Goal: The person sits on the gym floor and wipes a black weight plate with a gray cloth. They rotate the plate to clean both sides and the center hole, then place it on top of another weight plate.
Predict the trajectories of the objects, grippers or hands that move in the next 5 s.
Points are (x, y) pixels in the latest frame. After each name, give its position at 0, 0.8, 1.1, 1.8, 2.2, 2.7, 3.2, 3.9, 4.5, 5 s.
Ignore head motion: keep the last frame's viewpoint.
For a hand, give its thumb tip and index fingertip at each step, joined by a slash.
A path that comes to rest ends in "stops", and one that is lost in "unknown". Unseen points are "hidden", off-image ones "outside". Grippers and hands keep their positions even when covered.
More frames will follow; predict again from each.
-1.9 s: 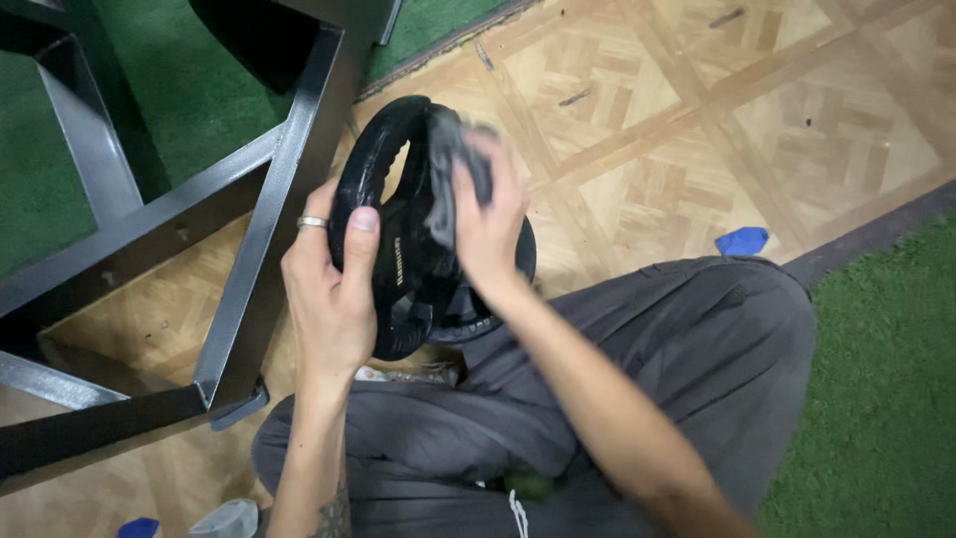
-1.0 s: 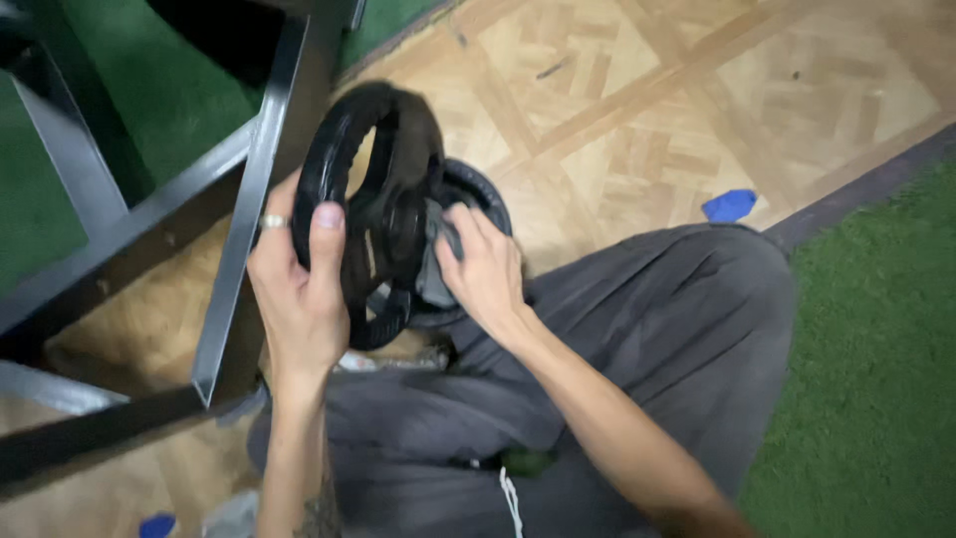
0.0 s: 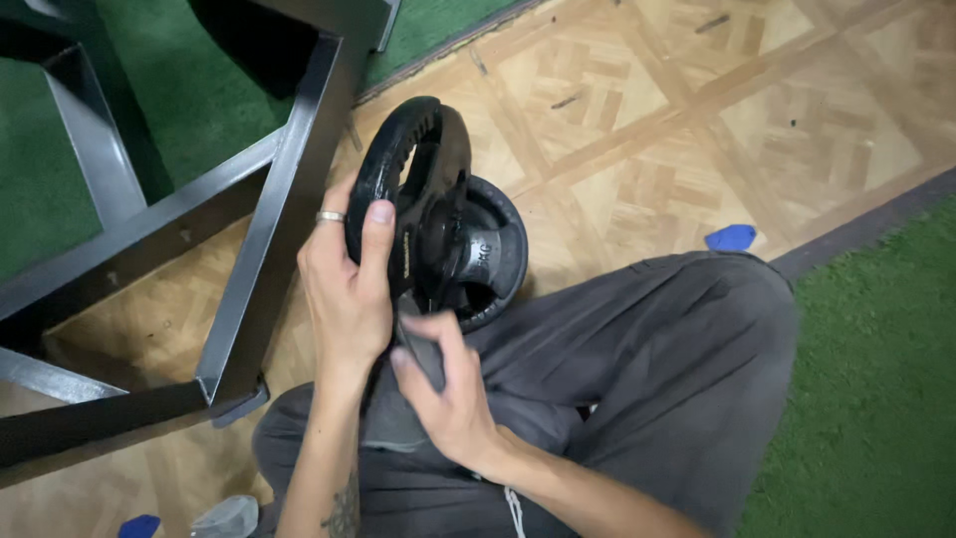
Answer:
black weight plate: (415, 209) (385, 206) (384, 198) (391, 226) (394, 252) (407, 266) (399, 284) (367, 266) (276, 319) (289, 315)
gray cloth: (403, 381) (430, 376) (439, 374) (366, 86) (347, 216) (375, 249) (407, 221) (470, 344) (253, 271) (220, 220)
left hand: (378, 217)/(376, 185) (360, 212)/(352, 181) (365, 212)/(350, 178) (361, 234)/(372, 201) (396, 260)/(394, 233) (437, 287)/(409, 273) (430, 327)/(395, 275) (291, 270)/(287, 175) (197, 318)/(231, 232) (204, 307)/(232, 234)
right hand: (407, 360)/(406, 338) (425, 331)/(408, 309) (417, 339)/(394, 320) (405, 188)/(356, 137) (367, 234)/(344, 213) (388, 244)/(374, 218) (394, 259)/(407, 206) (465, 345)/(460, 289) (265, 308)/(255, 255) (257, 223)/(221, 224)

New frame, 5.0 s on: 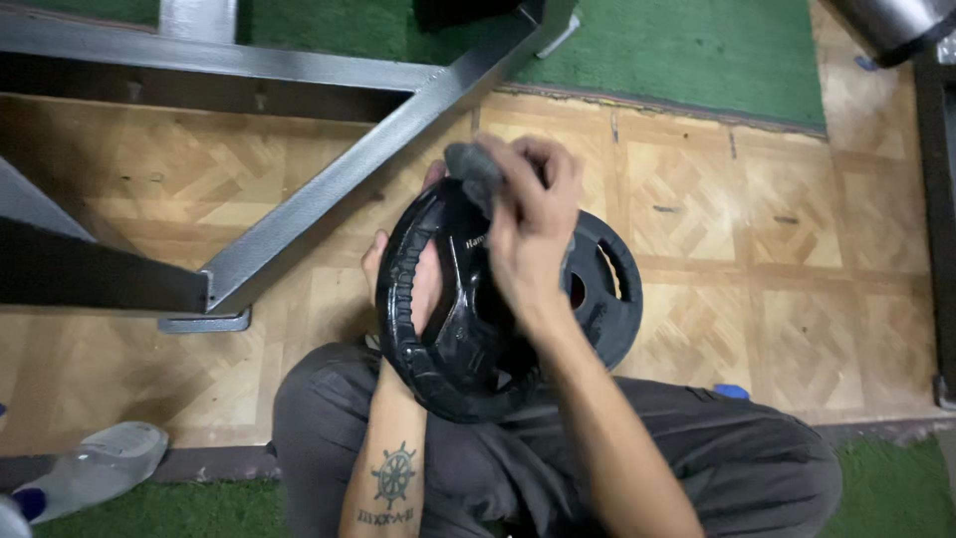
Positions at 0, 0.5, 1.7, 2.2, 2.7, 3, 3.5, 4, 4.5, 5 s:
gray cloth: (478, 173) (493, 266) (493, 338) (444, 356) (503, 323) (474, 291) (545, 310) (550, 287) (471, 173) (536, 217)
left hand: (391, 246)/(444, 182) (420, 237)/(417, 277) (384, 252)/(413, 200) (373, 265)/(422, 193) (375, 268)/(419, 197) (370, 271)/(408, 206) (372, 270)/(418, 199) (371, 274)/(417, 203) (375, 275)/(426, 205) (382, 281)/(429, 204)
right hand: (507, 199)/(483, 180) (445, 299)/(395, 294) (462, 382)/(437, 366) (389, 381)/(377, 359) (514, 347)/(525, 318) (495, 341)/(473, 307) (536, 320)/(553, 301) (556, 263)/(575, 257) (485, 198)/(478, 170) (528, 223)/(542, 200)

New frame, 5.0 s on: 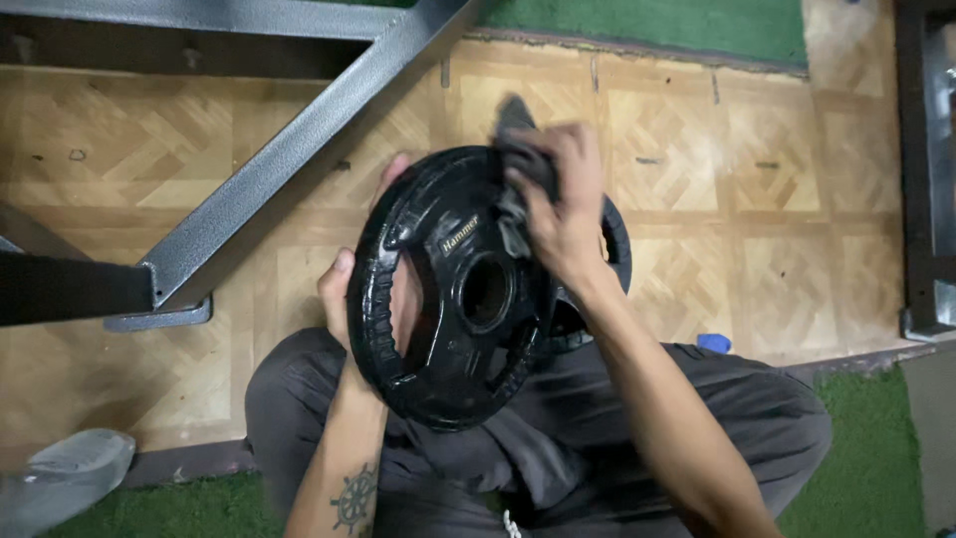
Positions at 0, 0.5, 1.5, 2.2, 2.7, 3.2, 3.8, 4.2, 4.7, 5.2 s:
black weight plate: (456, 287) (445, 289) (441, 278) (449, 281) (442, 285) (436, 289) (435, 283) (433, 305) (438, 306) (444, 287)
gray cloth: (520, 172) (471, 161) (514, 357) (458, 408) (653, 378) (513, 283) (403, 315) (396, 162) (355, 149) (478, 161)
left hand: (344, 259)/(394, 162) (335, 252)/(386, 171) (329, 244)/(379, 155) (332, 257)/(377, 167) (325, 252)/(370, 166) (330, 256)/(376, 167) (326, 256)/(370, 172) (312, 239)/(366, 215) (332, 259)/(346, 299) (343, 251)/(383, 240)
right hand: (511, 179)/(526, 152) (469, 218)/(472, 183) (512, 397)/(508, 375) (483, 466)/(458, 420) (647, 414)/(665, 369) (544, 308)/(542, 276) (429, 358)/(429, 332) (409, 189)/(425, 181) (365, 146)/(376, 140) (461, 116)/(471, 145)

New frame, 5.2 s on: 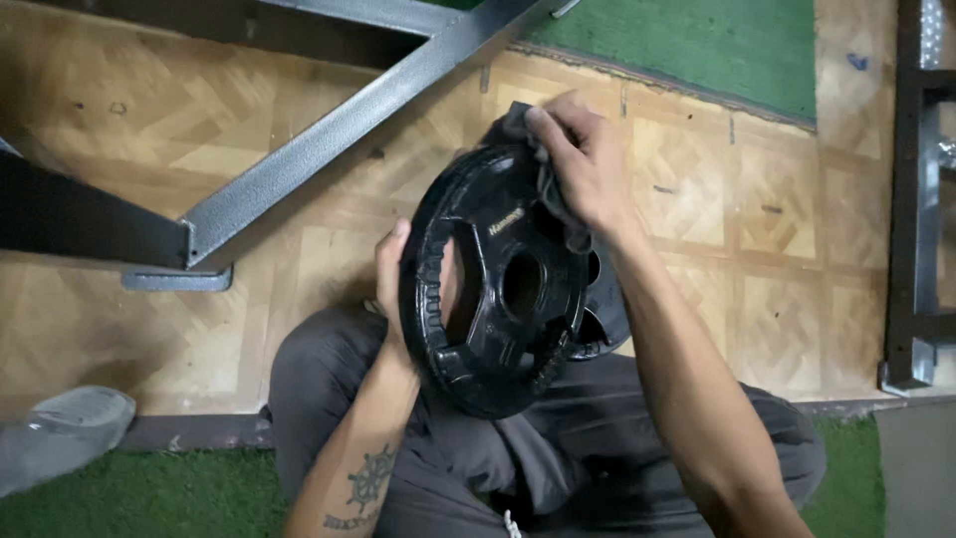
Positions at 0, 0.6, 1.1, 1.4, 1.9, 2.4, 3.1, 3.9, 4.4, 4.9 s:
black weight plate: (496, 278) (505, 286) (496, 298) (492, 281) (623, 330) (724, 330) (772, 301) (734, 344) (770, 300) (761, 314)
gray cloth: (541, 161) (608, 247) (562, 391) (440, 388) (735, 397) (833, 288) (846, 288) outside (819, 260) (794, 243)
left hand: (405, 232)/(447, 225) (420, 240)/(428, 286) (407, 243)/(415, 273) (392, 242)/(410, 239) (550, 334)/(554, 305) (801, 240)/(780, 207) (780, 315)/(772, 262) (764, 311)/(746, 292) (777, 308)/(763, 262) (799, 287)/(744, 250)
right hand: (533, 117)/(534, 146) (614, 226)/(607, 223) (553, 404)/(571, 377) (452, 467)/(441, 459) (763, 411)/(788, 390) (854, 336)/(899, 294) (886, 277)/(883, 237) outside/(935, 301) (844, 260)/(812, 228) (783, 261)/(822, 227)

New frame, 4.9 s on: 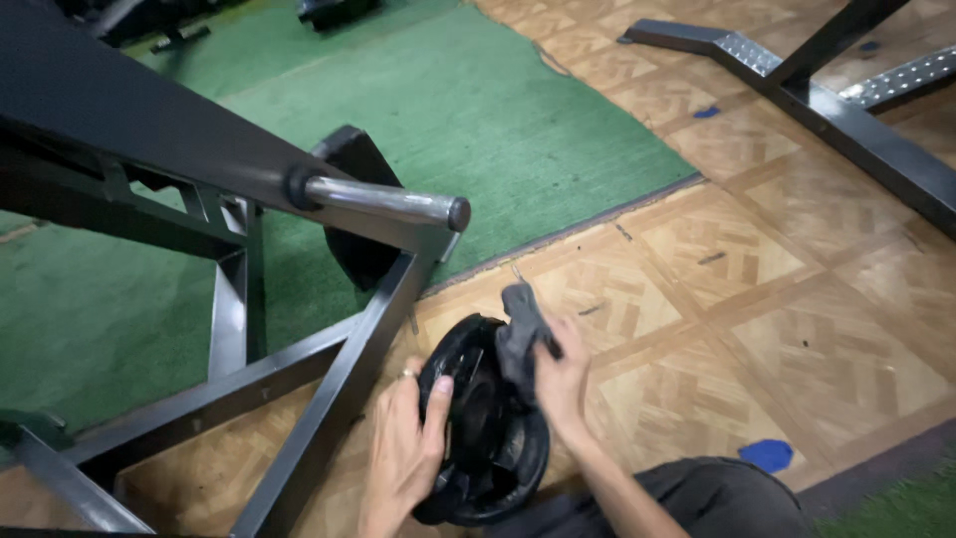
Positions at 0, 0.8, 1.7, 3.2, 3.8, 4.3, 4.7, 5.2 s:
black weight plate: (466, 411) (460, 402) (479, 393) (452, 413) (448, 408) (455, 412) (450, 413) (459, 408)
gray cloth: (523, 338) (453, 457) (470, 488) (507, 467) (517, 404) (504, 368) (492, 411) (504, 381)
left hand: (445, 388)/(439, 378) (408, 381)/(412, 367) (452, 373)/(479, 379) (429, 429)/(446, 400) (455, 432)/(452, 397) (459, 422)/(447, 404) (449, 421)/(442, 393) (451, 424)/(447, 392)
right hand: (534, 351)/(526, 320) (469, 485)/(467, 461) (475, 489)/(480, 476) (521, 481)/(521, 450) (526, 455)/(523, 399) (498, 397)/(503, 400) (487, 430)/(491, 410) (494, 398)/(501, 382)

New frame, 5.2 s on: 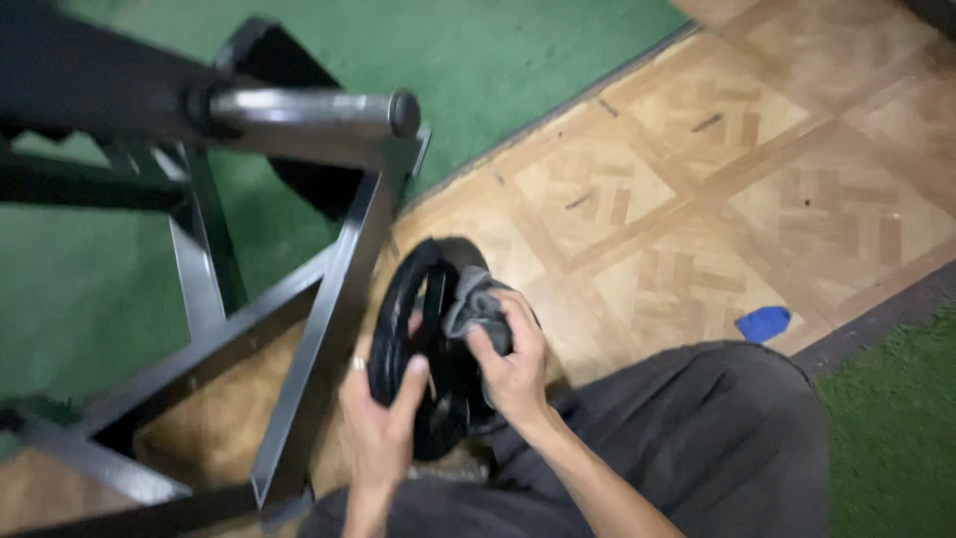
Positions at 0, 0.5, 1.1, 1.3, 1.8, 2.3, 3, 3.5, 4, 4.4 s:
black weight plate: (430, 347) (426, 349) (441, 356) (450, 356) (448, 356) (450, 346) (449, 323) (417, 332) (413, 367) (369, 368)
gray cloth: (478, 308) (458, 279) (459, 252) (487, 247) (466, 233) (502, 245) (480, 366) (481, 351) (425, 337) (340, 403)
left hand: (422, 367)/(415, 331) (421, 366)/(414, 334) (446, 379)/(429, 358) (442, 386)/(428, 348) (458, 395)/(432, 375) (455, 393)/(429, 381) (406, 337)/(426, 329) (340, 348)/(374, 312) (328, 408)/(357, 384) (304, 398)/(330, 379)
right hand: (469, 329)/(475, 309) (463, 299)/(467, 282) (467, 274)/(462, 254) (488, 265)/(479, 249) (489, 264)/(469, 244) (502, 271)/(499, 257) (472, 381)/(478, 366) (479, 370)/(475, 348) (432, 373)/(420, 360) (371, 410)/(347, 405)

